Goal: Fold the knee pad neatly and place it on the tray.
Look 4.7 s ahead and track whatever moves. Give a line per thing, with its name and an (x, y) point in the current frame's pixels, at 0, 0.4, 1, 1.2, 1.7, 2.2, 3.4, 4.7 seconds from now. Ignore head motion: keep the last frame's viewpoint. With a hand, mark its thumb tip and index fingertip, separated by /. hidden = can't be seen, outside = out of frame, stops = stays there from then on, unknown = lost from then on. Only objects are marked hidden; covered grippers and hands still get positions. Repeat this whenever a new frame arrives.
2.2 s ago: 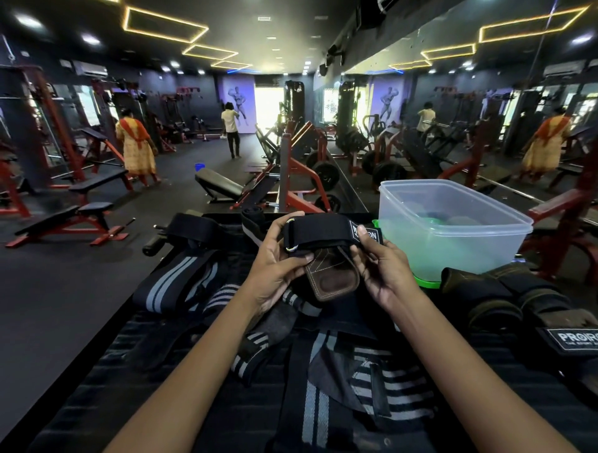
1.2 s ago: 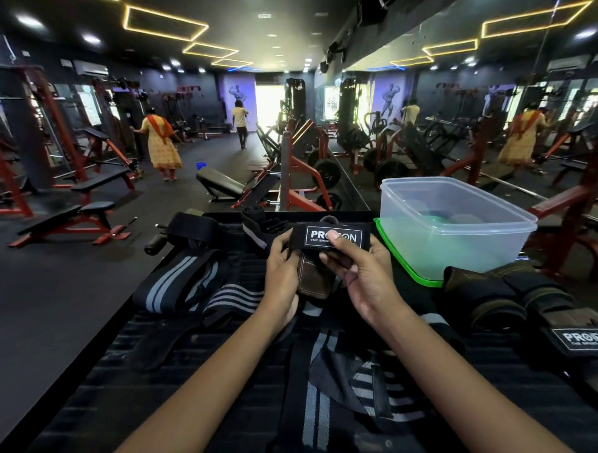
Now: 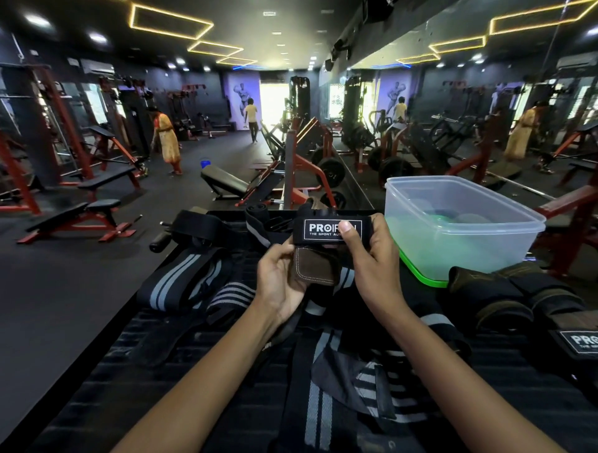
black PROIRON wrist strap with brown leather pad: (322, 244) (319, 249) (319, 252) (325, 257) (340, 254) (388, 273) (520, 354) (521, 357)
left hand: (301, 243)/(320, 232) (319, 240)/(323, 232) (321, 242)/(324, 239) (323, 251)/(322, 239) (328, 248)/(313, 219) (327, 268)/(321, 244) (357, 303)/(357, 282) (307, 285)/(296, 290)
right hand: (343, 221)/(349, 230) (335, 232)/(343, 235) (332, 234)/(342, 239) (337, 240)/(348, 242) (355, 234)/(362, 238) (409, 245)/(421, 254) (546, 331)/(571, 337) (313, 279)/(313, 278)

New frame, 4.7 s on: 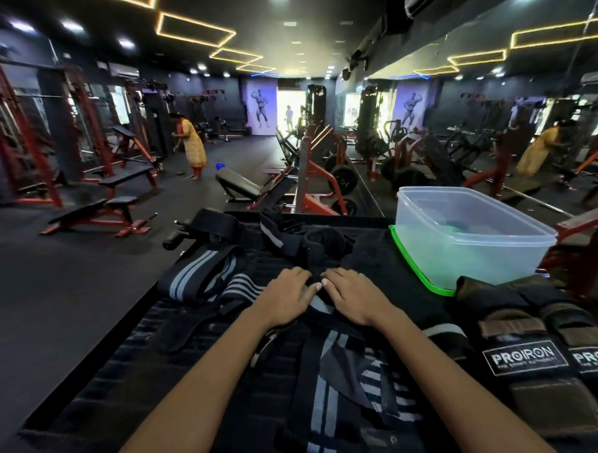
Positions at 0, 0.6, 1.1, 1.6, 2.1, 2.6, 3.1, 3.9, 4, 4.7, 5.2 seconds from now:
black padded knee pad with strap: (327, 243) (324, 243) (313, 232) (318, 226) (325, 222) (340, 254) (340, 273) (338, 261) (336, 264) (330, 268) (334, 274)
left hand: (318, 285)/(306, 289) (318, 270)/(305, 250) (316, 265)/(294, 223) (317, 260)/(298, 216) (319, 253)/(299, 209) (324, 280)/(322, 230) (329, 293)/(334, 239) (325, 254)/(317, 233) (321, 248)/(318, 244) (314, 254)/(318, 244) (322, 263)/(324, 251)
right hand: (324, 280)/(323, 279) (315, 258)/(321, 242) (314, 232)/(310, 234) (365, 207)/(361, 212) (351, 238)/(329, 256) (357, 232)/(346, 240) (345, 251)/(341, 229) (349, 251)/(346, 228) (344, 253)/(342, 230) (339, 256)/(332, 245) (339, 252)/(331, 250)

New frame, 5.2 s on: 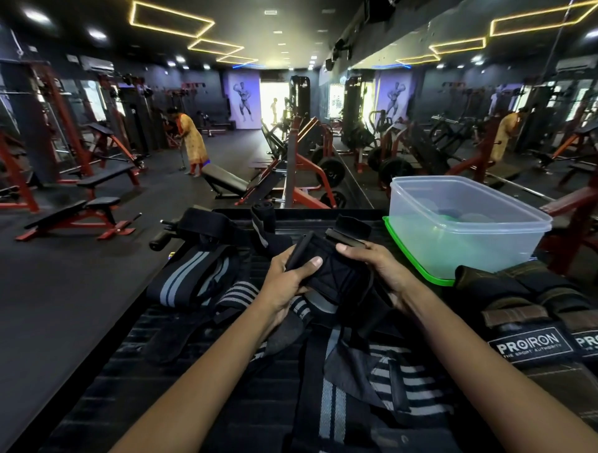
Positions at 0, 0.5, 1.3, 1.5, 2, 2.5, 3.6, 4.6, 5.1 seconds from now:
black padded knee pad with strap: (333, 271) (336, 273) (332, 280) (330, 281) (330, 283) (327, 278) (339, 278) (343, 276) (317, 254)
left hand: (320, 260)/(322, 247) (322, 259)/(325, 248) (323, 259)/(320, 256) (320, 262)/(317, 255) (306, 270)/(313, 261) (294, 269)/(303, 248) (337, 285)/(328, 263) (329, 293)/(320, 271) (297, 237)/(306, 250)
right hand: (338, 248)/(328, 246) (339, 244)/(328, 251) (332, 272)/(331, 246) (328, 273)/(327, 248) (344, 281)/(327, 255) (339, 272)/(319, 248) (342, 259)/(340, 258) (385, 248)/(364, 242) (335, 249)/(340, 235)

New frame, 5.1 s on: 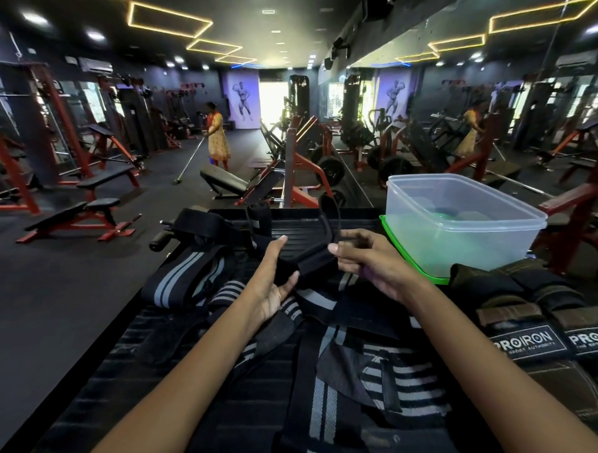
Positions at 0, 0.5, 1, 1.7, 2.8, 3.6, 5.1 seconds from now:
left hand: (290, 237)/(300, 250) (300, 231)/(319, 259) (320, 244)/(328, 258) (283, 223)/(303, 238) (316, 278)/(306, 262) (298, 272)/(303, 266) (310, 247)/(303, 227)
right hand: (328, 249)/(334, 234) (338, 238)/(347, 244) (333, 234)/(334, 243) (322, 243)/(331, 235) (324, 273)/(331, 243) (340, 248)/(334, 238) (324, 273)/(315, 251)

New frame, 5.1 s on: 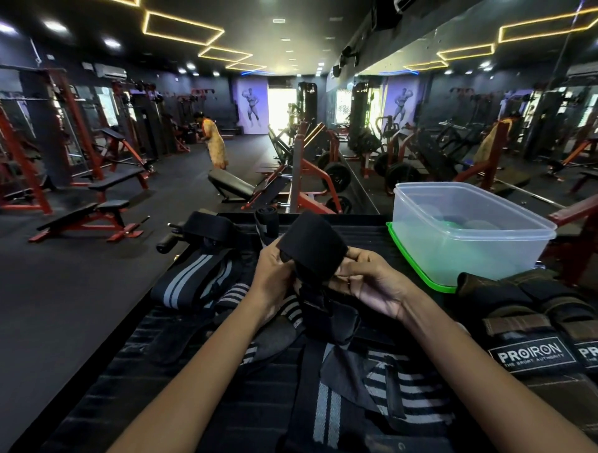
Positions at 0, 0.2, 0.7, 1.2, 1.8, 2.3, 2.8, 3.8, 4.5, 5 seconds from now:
black padded knee pad with strap: (313, 252) (299, 257) (303, 249) (306, 240) (304, 267) (313, 269) (316, 261) (331, 266) (333, 269) (330, 292)
left hand: (317, 252)/(310, 233) (285, 243)/(297, 228) (276, 239)/(277, 229) (261, 237)/(253, 225) (283, 248)/(282, 250) (286, 231)/(288, 239) (290, 226)/(296, 226) (309, 247)/(310, 237) (312, 261)/(314, 239) (297, 266)/(303, 250)
right hand: (331, 278)/(322, 256) (326, 283)/(323, 261) (343, 246)/(341, 242) (407, 225)/(401, 222) (403, 244)/(396, 233) (334, 239)/(328, 249) (308, 292)/(307, 311) (344, 232)/(332, 242) (352, 256)/(354, 242) (343, 287)/(326, 266)

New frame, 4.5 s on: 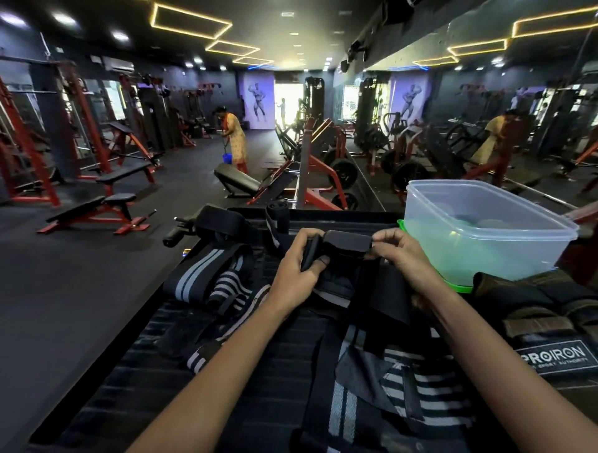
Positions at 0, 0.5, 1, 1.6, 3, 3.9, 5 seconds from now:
black padded knee pad with strap: (348, 266) (344, 289) (343, 291) (342, 304) (341, 290) (325, 291) (319, 292)
left hand: (327, 257)/(329, 235) (310, 262)/(317, 246) (316, 253)/(323, 261) (323, 274)/(327, 267) (305, 264)/(308, 260) (304, 309)/(318, 254) (287, 285)/(297, 256)
right hand: (367, 254)/(369, 239) (357, 284)/(341, 263) (341, 258)/(321, 265) (385, 282)/(367, 288) (428, 213)/(424, 213) (330, 227)/(333, 228) (316, 256)/(317, 253)

